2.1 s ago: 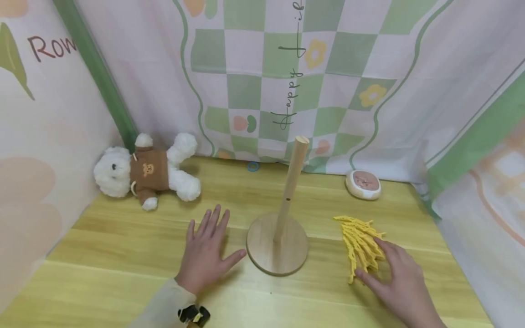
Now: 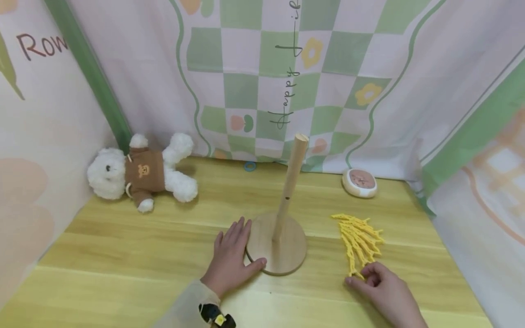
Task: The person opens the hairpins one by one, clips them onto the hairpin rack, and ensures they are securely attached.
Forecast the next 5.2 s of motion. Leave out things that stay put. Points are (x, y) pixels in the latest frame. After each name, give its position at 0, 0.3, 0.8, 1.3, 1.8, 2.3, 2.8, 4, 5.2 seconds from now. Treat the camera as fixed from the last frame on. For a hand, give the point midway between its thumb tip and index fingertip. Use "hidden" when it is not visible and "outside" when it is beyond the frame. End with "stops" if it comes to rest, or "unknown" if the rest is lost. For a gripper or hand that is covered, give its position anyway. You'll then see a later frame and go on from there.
yellow branch-shaped hairpin: (349, 252) (348, 256) (339, 264) (334, 263) (324, 256) (312, 249) (303, 246) (299, 244) (294, 244)
right hand: (364, 277) (363, 278) (361, 281) (363, 275) (351, 269) (339, 264) (331, 260) (324, 255) (320, 252)

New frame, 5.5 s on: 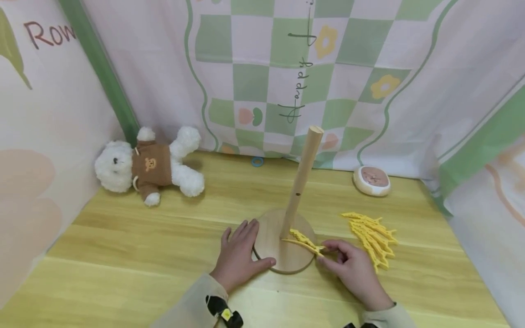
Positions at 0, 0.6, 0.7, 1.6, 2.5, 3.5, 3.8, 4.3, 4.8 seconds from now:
right hand: (331, 252) (330, 252) (329, 252) (329, 251) (326, 250) (323, 250) (322, 249) stops

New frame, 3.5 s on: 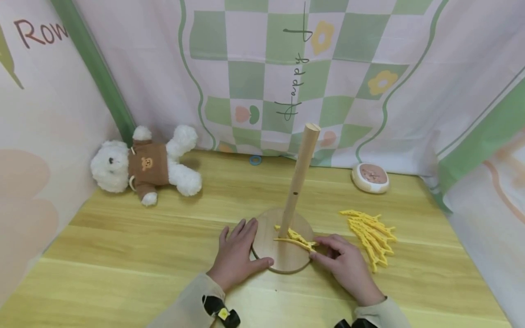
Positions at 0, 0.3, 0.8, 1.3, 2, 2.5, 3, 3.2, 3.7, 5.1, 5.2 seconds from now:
right hand: (321, 248) (321, 247) (318, 247) (317, 247) (318, 245) (311, 244) (312, 244) (312, 243) (315, 243) (354, 263) (357, 264)

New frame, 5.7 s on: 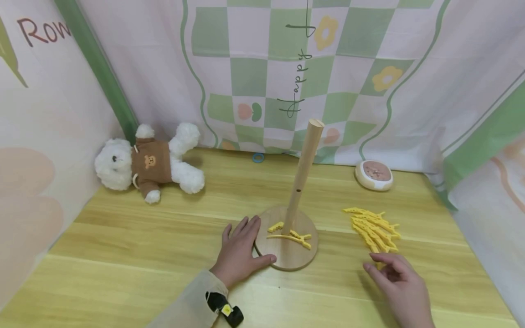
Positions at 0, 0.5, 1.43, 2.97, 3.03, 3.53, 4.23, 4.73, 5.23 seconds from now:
yellow branch-shaped hairpin: (368, 241) (368, 241) (362, 250) (335, 247) (331, 246) (324, 243) (312, 238) (308, 237) (307, 236)
right hand: (378, 261) (388, 260) (388, 264) (363, 261) (361, 261) (352, 259) (340, 254) (336, 252) (334, 249)

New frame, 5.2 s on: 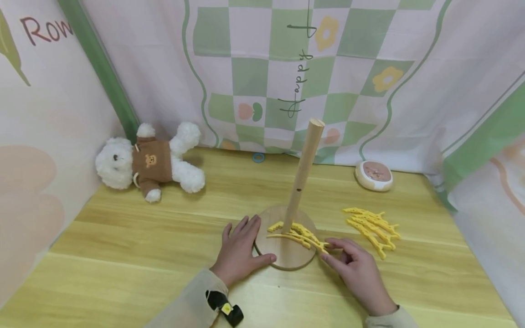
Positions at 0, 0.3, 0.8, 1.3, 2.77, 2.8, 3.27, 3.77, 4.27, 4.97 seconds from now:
yellow branch-shaped hairpin: (307, 235) (306, 235) (304, 235) (303, 234) (299, 231) stops
right hand: (334, 249) (332, 248) (330, 247) (330, 246) (325, 243) (326, 243) (326, 242) stops

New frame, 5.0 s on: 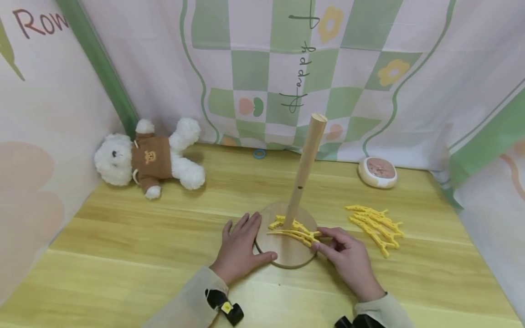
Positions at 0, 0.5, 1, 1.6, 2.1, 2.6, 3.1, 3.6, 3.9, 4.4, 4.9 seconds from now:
right hand: (325, 237) (325, 238) (320, 235) (318, 235) (319, 234) (328, 236) (346, 241) (368, 244) (377, 243) (392, 242) (392, 247)

